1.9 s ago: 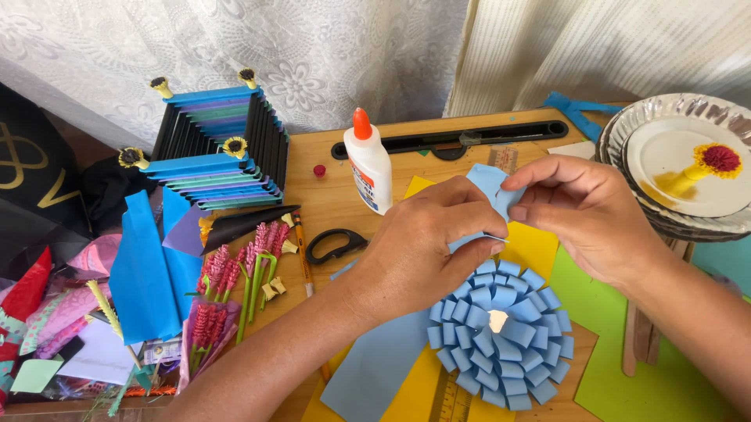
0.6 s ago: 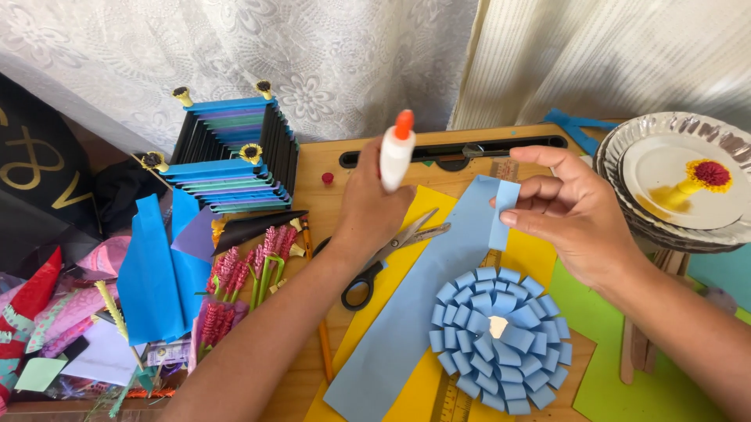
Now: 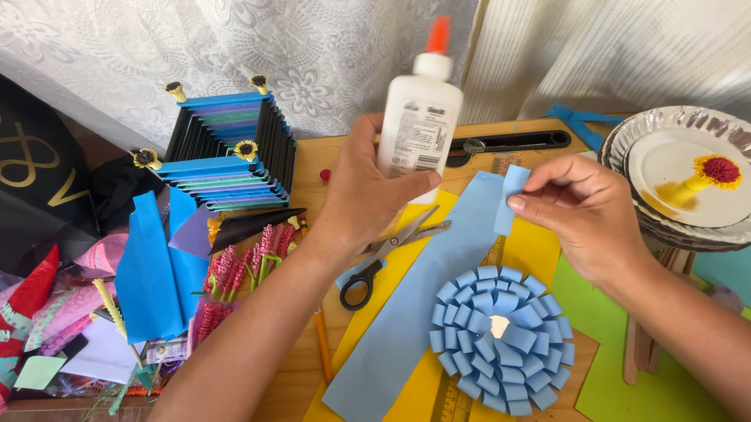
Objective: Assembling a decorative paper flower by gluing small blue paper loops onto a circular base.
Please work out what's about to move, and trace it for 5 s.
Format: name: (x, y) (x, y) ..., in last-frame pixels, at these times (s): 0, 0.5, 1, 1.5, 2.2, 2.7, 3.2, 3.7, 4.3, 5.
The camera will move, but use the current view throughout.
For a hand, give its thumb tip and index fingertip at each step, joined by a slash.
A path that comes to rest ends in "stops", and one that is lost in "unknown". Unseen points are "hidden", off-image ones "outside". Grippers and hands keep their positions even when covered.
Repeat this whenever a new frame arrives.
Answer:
white glue bottle with orange cap: (420, 123) (427, 117) (378, 113) (388, 105) (389, 107) (386, 108) (391, 111) (367, 102) (516, 256) (515, 261)
small blue paper strip: (510, 200) (514, 197) (492, 210) (469, 203) (458, 200) (458, 201) (459, 201) (471, 187) (483, 185) (481, 188)
left hand: (437, 179)/(403, 131) (424, 145)/(390, 102) (369, 108)/(365, 90) (393, 115)/(379, 94) (399, 118)/(380, 100) (397, 118)/(379, 102) (402, 121)/(382, 105) (375, 107)/(362, 88) (527, 294)/(541, 229) (524, 298)/(536, 233)
right hand: (514, 208)/(529, 191) (518, 206)/(524, 181) (499, 230)/(499, 198) (490, 251)/(489, 194) (484, 262)/(479, 193) (483, 260)/(479, 193) (481, 261)/(478, 194) (489, 243)/(489, 180) (520, 329)/(482, 192) (521, 330)/(488, 184)

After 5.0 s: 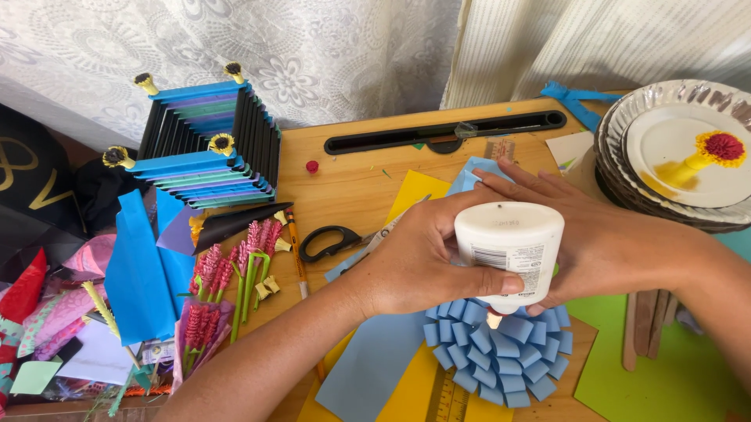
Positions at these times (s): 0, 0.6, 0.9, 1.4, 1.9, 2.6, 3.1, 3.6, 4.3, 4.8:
white glue bottle with orange cap: (507, 253) (503, 255) (505, 255) (507, 255) (437, 203) (350, 160) (342, 174) stops
small blue paper strip: (473, 173) (471, 173) (471, 174) (473, 172) (485, 150) (499, 173) (497, 181) (478, 211) (486, 226) (489, 231)
left hand: (519, 290)/(531, 221) (516, 291)/(529, 224) (517, 293)/(528, 229) (521, 291)/(530, 224) (436, 155)/(443, 152) (335, 185)/(360, 194) (385, 209)/(378, 205) (456, 225)/(467, 216) (473, 246)/(464, 253) (474, 253)/(467, 258)
right hand: (518, 319)/(480, 169) (522, 320)/(477, 179) (526, 321)/(477, 175) (514, 317)/(475, 181) (513, 254)/(493, 150) (524, 183)/(508, 155) (512, 211)/(504, 165) (505, 228)/(489, 188) (497, 251)/(501, 230) (495, 241)/(516, 201)

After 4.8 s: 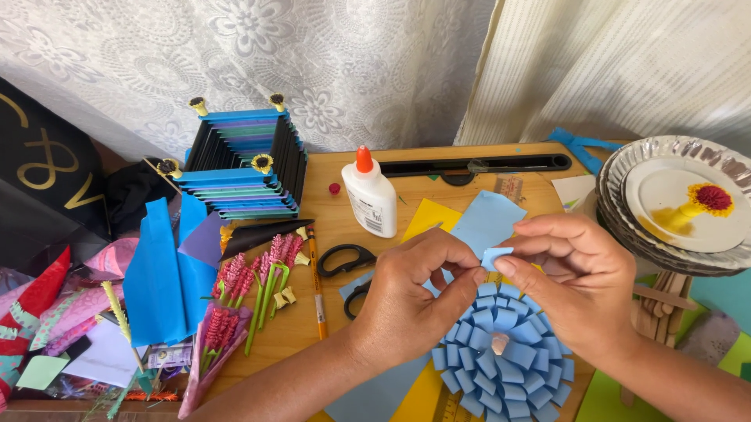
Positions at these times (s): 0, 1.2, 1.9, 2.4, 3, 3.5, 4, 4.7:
small blue paper strip: (495, 257) (477, 270) (481, 279) (485, 274) (488, 274) (472, 265) (473, 272) (491, 283)
left hand: (481, 274)/(474, 278) (465, 268)/(464, 276) (468, 269)/(474, 278) (485, 298)/(479, 269) (477, 275)/(478, 257) (466, 278)/(467, 253) (462, 283)/(478, 255) (471, 285)/(492, 262)
right hand: (500, 267)/(520, 232) (488, 268)/(487, 266) (493, 270)/(491, 273) (495, 267)/(495, 266) (510, 268)/(508, 268) (502, 255)/(496, 223) (490, 273)/(477, 233) (499, 271)/(464, 238)

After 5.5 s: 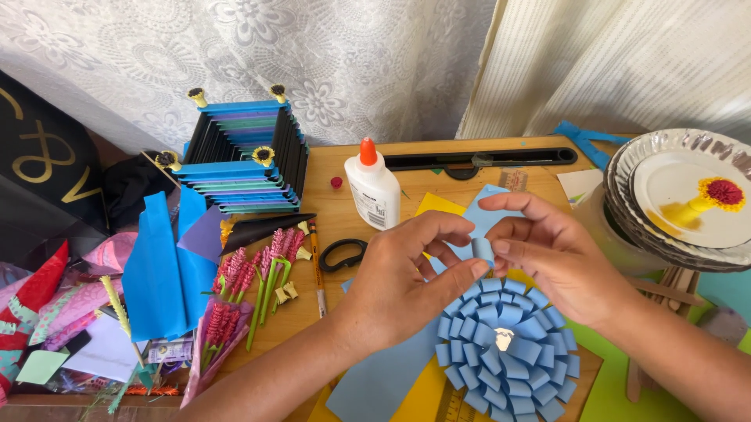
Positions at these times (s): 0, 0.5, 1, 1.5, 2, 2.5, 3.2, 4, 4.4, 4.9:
small blue paper strip: (482, 251) (476, 251) (479, 266) (480, 266) (512, 301) (493, 283) (484, 259) (479, 261) (486, 279) (497, 304)
left hand: (483, 269)/(474, 236) (468, 265)/(476, 232) (480, 287)/(486, 231) (475, 270)/(483, 258) (502, 298)/(514, 286) (475, 279)/(496, 279) (472, 268)/(479, 236) (466, 260)/(466, 263) (477, 274)/(479, 277) (485, 298)/(485, 298)
right hand: (499, 249)/(482, 209) (490, 264)/(489, 210) (498, 267)/(510, 219) (508, 286)/(488, 217) (537, 316)/(477, 238) (509, 281)/(470, 234) (499, 272)/(489, 198) (507, 273)/(484, 206) (527, 330)/(487, 249) (524, 246)/(515, 245)

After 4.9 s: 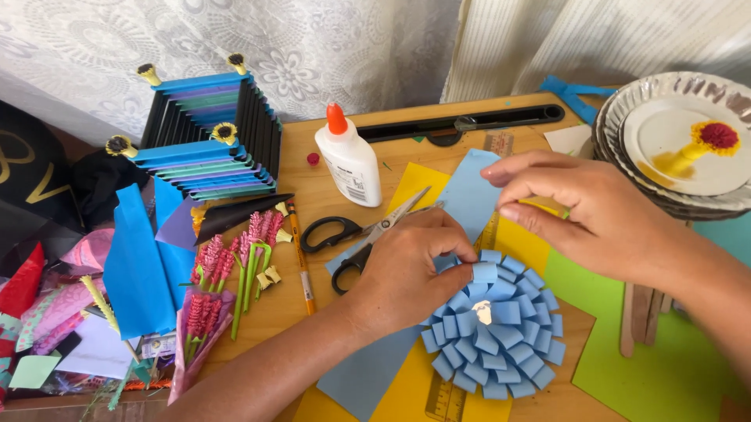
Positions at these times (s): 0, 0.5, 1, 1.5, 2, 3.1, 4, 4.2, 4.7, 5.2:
small blue paper strip: (485, 273) (492, 299) (490, 298) (491, 301) (490, 298) (490, 297) (491, 297) (492, 299) (494, 253) (494, 252)
blue paper loop flower: (493, 326) (493, 326) (493, 326) (493, 326) (493, 326) (493, 326) (493, 326) (496, 325) (500, 275) (499, 275)
left hand: (473, 268)/(472, 268) (478, 291)/(476, 294) (473, 290)/(474, 296) (474, 291)/(475, 298) (474, 285)/(472, 295) (447, 271)/(465, 274) (502, 394)/(476, 325) (504, 397)/(471, 332) (502, 358)/(481, 277) (506, 361)/(483, 281)
right hand: (510, 211)/(501, 211) (564, 279)/(524, 277) (542, 335)/(512, 324) (524, 318)/(513, 310) (521, 349)/(504, 334) (509, 400)/(489, 320) (529, 402)/(503, 331) (516, 405)/(494, 331) (528, 357)/(511, 271) (513, 362)/(494, 274)

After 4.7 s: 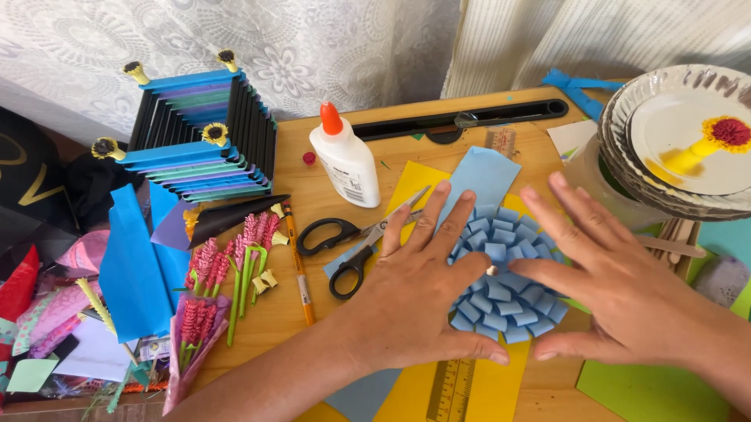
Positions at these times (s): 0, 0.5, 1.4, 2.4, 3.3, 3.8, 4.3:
small blue paper strip: (495, 252) (495, 251) (491, 257) (499, 275) (500, 283) (499, 282) (497, 288)
blue paper loop flower: (502, 275) (501, 275) (494, 277) (500, 296) (489, 300) stops
left hand: (504, 360)/(482, 276) (508, 364)/(484, 280) (470, 250)/(446, 260) (507, 374)/(485, 306) (463, 247)/(438, 245) (455, 235)/(432, 243) (334, 253)/(346, 239)
right hand: (530, 358)/(512, 270) (515, 363)/(495, 273) (554, 282)/(520, 239) (548, 265)/(523, 257) (536, 283)/(538, 275) (536, 306)/(498, 286) (511, 256)/(487, 244)

